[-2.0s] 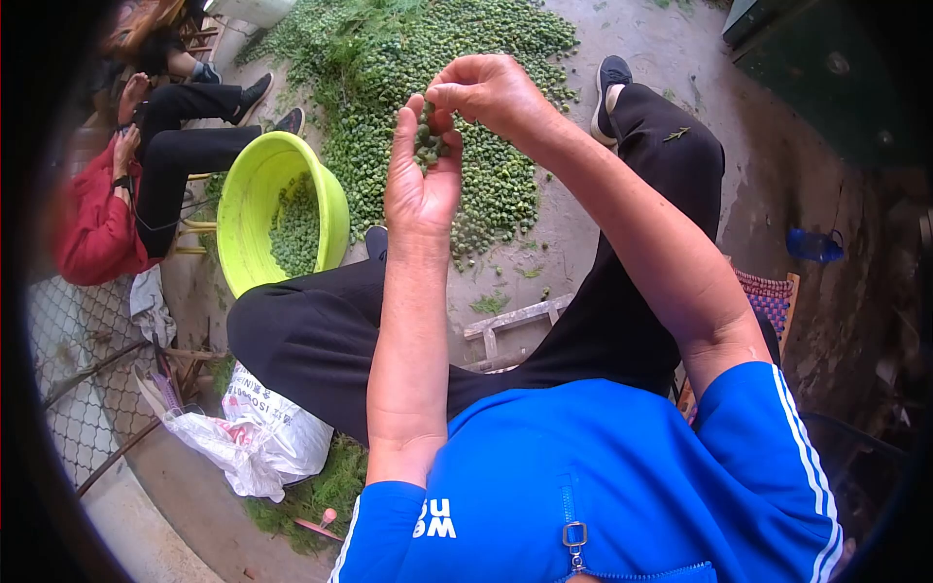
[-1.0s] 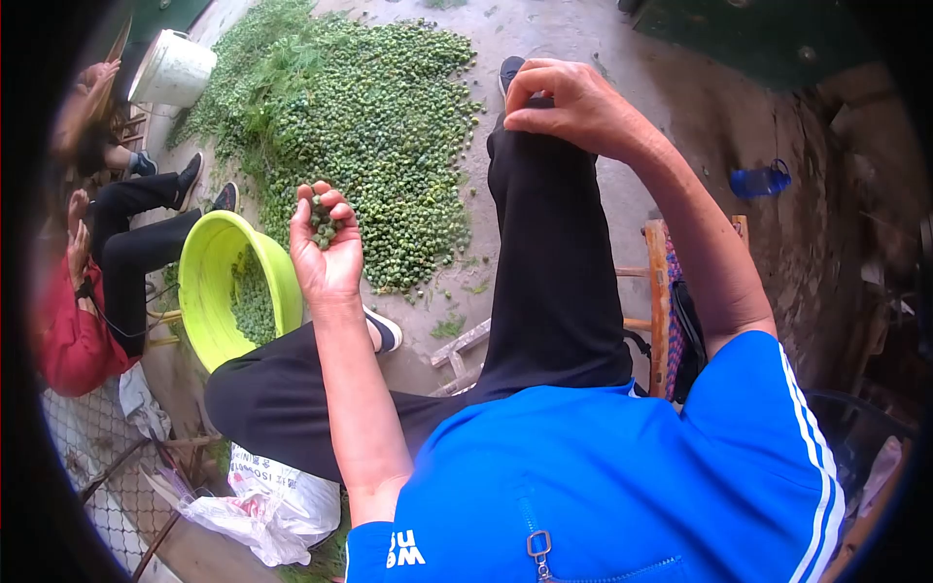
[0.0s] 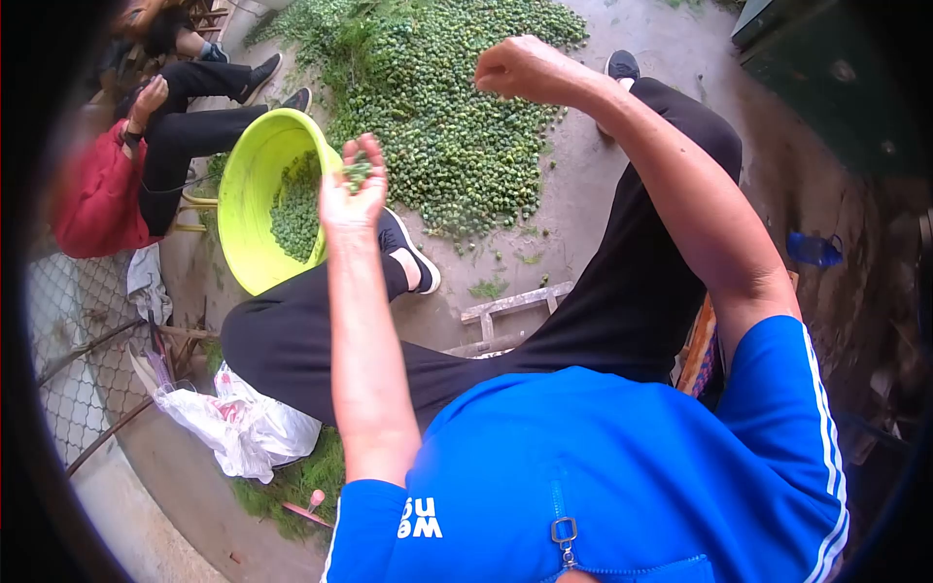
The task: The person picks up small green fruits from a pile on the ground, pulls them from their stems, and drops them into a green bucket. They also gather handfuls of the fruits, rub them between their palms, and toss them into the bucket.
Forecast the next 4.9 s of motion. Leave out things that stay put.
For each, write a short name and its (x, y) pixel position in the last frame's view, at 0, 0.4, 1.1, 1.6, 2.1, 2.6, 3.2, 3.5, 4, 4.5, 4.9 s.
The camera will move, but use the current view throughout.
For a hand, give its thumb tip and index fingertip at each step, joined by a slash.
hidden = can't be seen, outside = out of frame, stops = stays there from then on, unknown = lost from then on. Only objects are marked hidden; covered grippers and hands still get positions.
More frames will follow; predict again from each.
handful of small green fruits: hidden hidden hidden hidden hidden (447, 171) (425, 65) (466, 58) (471, 45) stops
left hand: (330, 168)/(347, 142) (276, 212)/(295, 203) (373, 202)/(379, 201) (418, 172)/(413, 174) (468, 161)/(450, 138) (445, 155)/(441, 154) (390, 52)/(414, 38) (358, 15)/outside (407, 29)/(404, 18) (447, 33)/(431, 8) (458, 43)/(446, 16)
right hand: (475, 79)/(479, 77) (479, 85)/(480, 80) (476, 103)/(481, 98) (494, 103)/(494, 92) (511, 91)/(518, 79) (508, 91)/(520, 88) (474, 51)/(437, 62) (483, 16)/(439, 12) (494, 3)/outside (486, 5)/outside (479, 13)/(432, 5)

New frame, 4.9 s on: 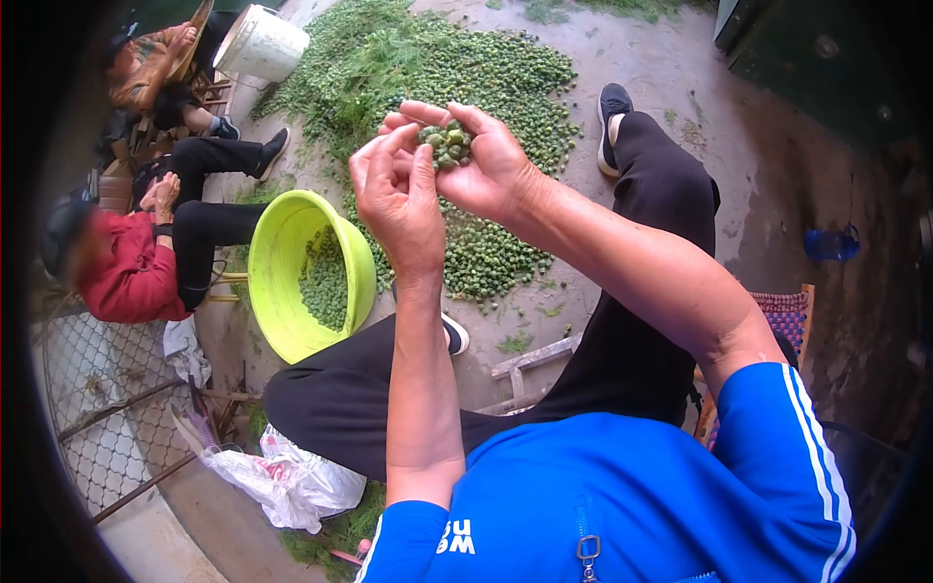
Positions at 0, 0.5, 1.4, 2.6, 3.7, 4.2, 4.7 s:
handful of small green fruits: (445, 144) (431, 175) (436, 192) hidden hidden hidden hidden
handful of small green fruits: hidden hidden hidden hidden (420, 233) (366, 241) (430, 211)
left hand: (434, 149)/(417, 125) (385, 169)/(399, 136) (401, 182)/(414, 153) (407, 231)/(402, 229) (402, 228)/(415, 221) (334, 229)/(347, 220) (360, 198)/(406, 186)
right hand: (450, 106)/(403, 110) (458, 87)/(403, 106) (476, 63)/(438, 70) (461, 91)/(438, 105) (436, 95)/(414, 108) (467, 166)/(457, 176) (439, 167)/(422, 177)

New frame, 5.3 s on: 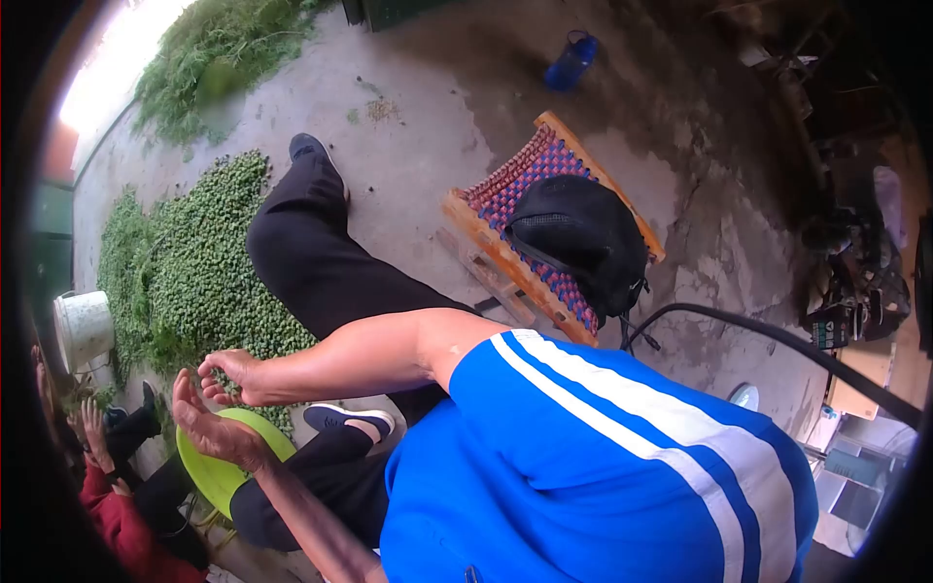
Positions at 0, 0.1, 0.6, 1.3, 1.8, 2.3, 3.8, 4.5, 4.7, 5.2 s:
handful of small green fruits: (226, 382) (229, 384) (170, 378) (177, 371) (169, 373) (175, 388) hidden hidden hidden hidden
left hand: (177, 407)/(180, 379) (180, 420)/(179, 390) (145, 462)/(141, 446) (155, 417)/(148, 412) (152, 428)/(157, 396) (163, 398)/(150, 379) (233, 502)/(236, 488) (261, 399)/(258, 409) (255, 385)/(256, 403) (252, 361)/(255, 360)
right hand: (205, 368)/(205, 371) (209, 370)/(210, 373) (144, 358)/(147, 394) (161, 345)/(150, 375) (149, 338)/(140, 374) (109, 346)/(108, 356) (138, 335)/(142, 338) (133, 322)/(139, 331) (130, 329)/(137, 340) (141, 331)/(149, 341)

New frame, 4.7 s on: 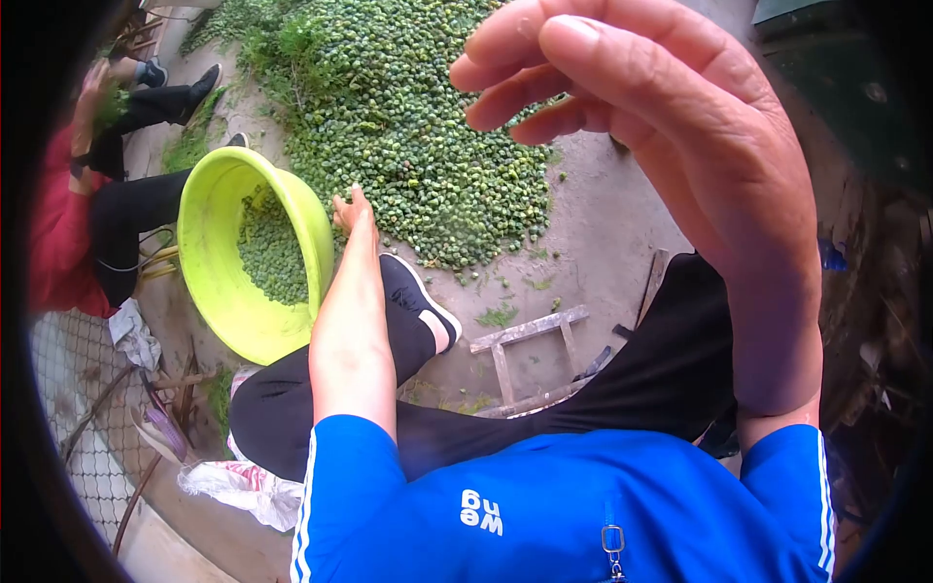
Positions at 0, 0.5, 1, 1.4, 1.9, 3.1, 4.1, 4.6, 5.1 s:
handful of small green fruits: hidden (404, 187) (368, 110) (407, 118) (385, 123) (380, 141) (390, 163) (386, 173) (423, 127)
left hand: (357, 184)/(334, 198) (390, 167)/(393, 167) (288, 97)/(335, 55) (79, 251)/outside unknown
right hand: (584, 19)/(480, 43) (525, 46)/(461, 77) (473, 44)/(404, 66) (435, 23)/(348, 33) (411, 22)/(320, 36) (362, 44)/(333, 80) (348, 70)/(321, 114) (336, 87)/(309, 131) (430, 30)/(356, 65)

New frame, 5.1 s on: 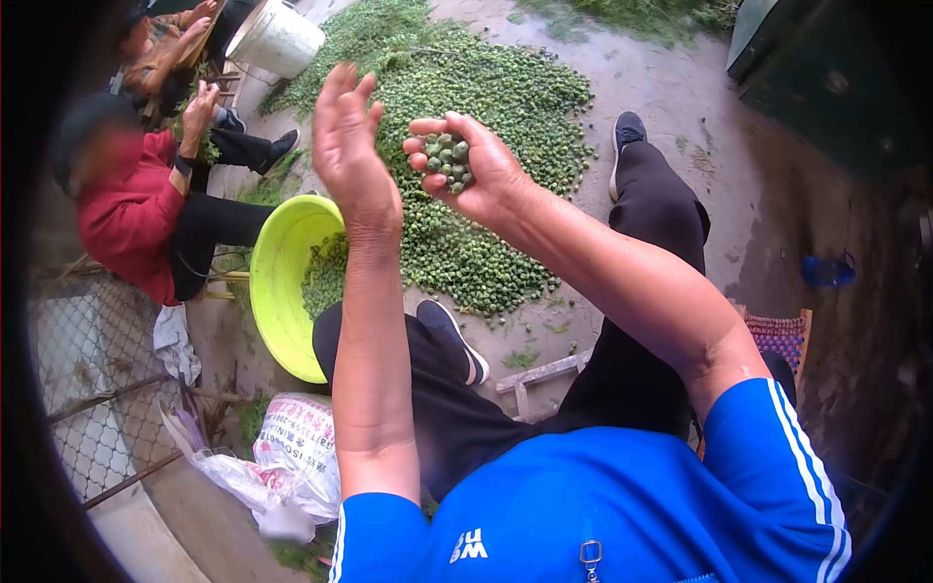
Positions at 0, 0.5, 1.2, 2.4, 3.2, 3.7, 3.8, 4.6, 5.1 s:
handful of small green fruits: (448, 160) (438, 156) (433, 159) (340, 260) hidden hidden hidden hidden hidden
handful of small green fruits: hidden hidden hidden hidden hidden hidden hidden (416, 190) (424, 162)
left hand: (355, 94)/(348, 67) (404, 147)/(427, 119) (404, 137)/(421, 110) (321, 236)/(343, 224) (471, 254)/(449, 245) (473, 280)/(460, 294) (474, 296)/(472, 316) (390, 175)/(409, 163) (328, 140)/(383, 119)
right hand: (450, 115)/(418, 129) (448, 91)/(407, 104) (467, 60)/(456, 58) (450, 140)/(448, 138) (465, 142)/(462, 149) (506, 122)/(499, 141) (498, 137)/(496, 153) (474, 116)/(458, 133) (436, 118)/(403, 122)

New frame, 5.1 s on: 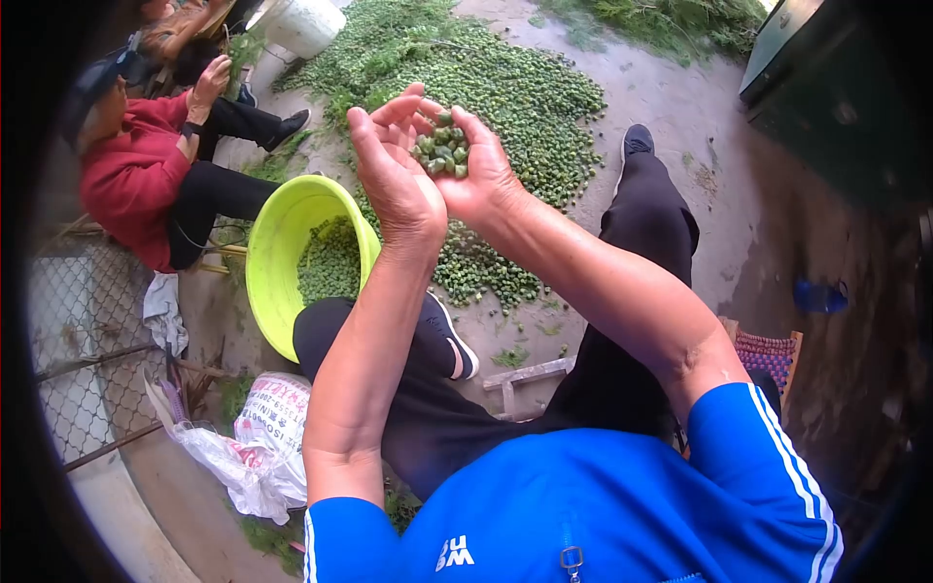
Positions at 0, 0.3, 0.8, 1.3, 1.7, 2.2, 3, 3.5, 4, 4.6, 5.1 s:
handful of small green fruits: (442, 147) (454, 130) (452, 128) (460, 118) (489, 94) (508, 97) (463, 130) (458, 154) (450, 161) (466, 150) (482, 140)
left hand: (352, 113)/(408, 100) (345, 99)/(359, 82) (388, 134)/(424, 113) (394, 128)/(420, 106) (398, 124)/(425, 106) (246, 240)/(282, 178) (468, 141)/(465, 127) (417, 120)/(418, 119) (406, 123)/(407, 123) (570, 52)/(545, 5) (428, 157)/(453, 129)
right hand: (457, 107)/(425, 107) (479, 93)/(435, 87) (480, 83)/(429, 84) (495, 67)/(443, 61) (514, 62)/(470, 43) (530, 68)/(493, 50) (479, 95)/(436, 96) (465, 110)/(439, 118) (438, 119)/(432, 129) (473, 92)/(467, 98) (512, 81)/(468, 93)

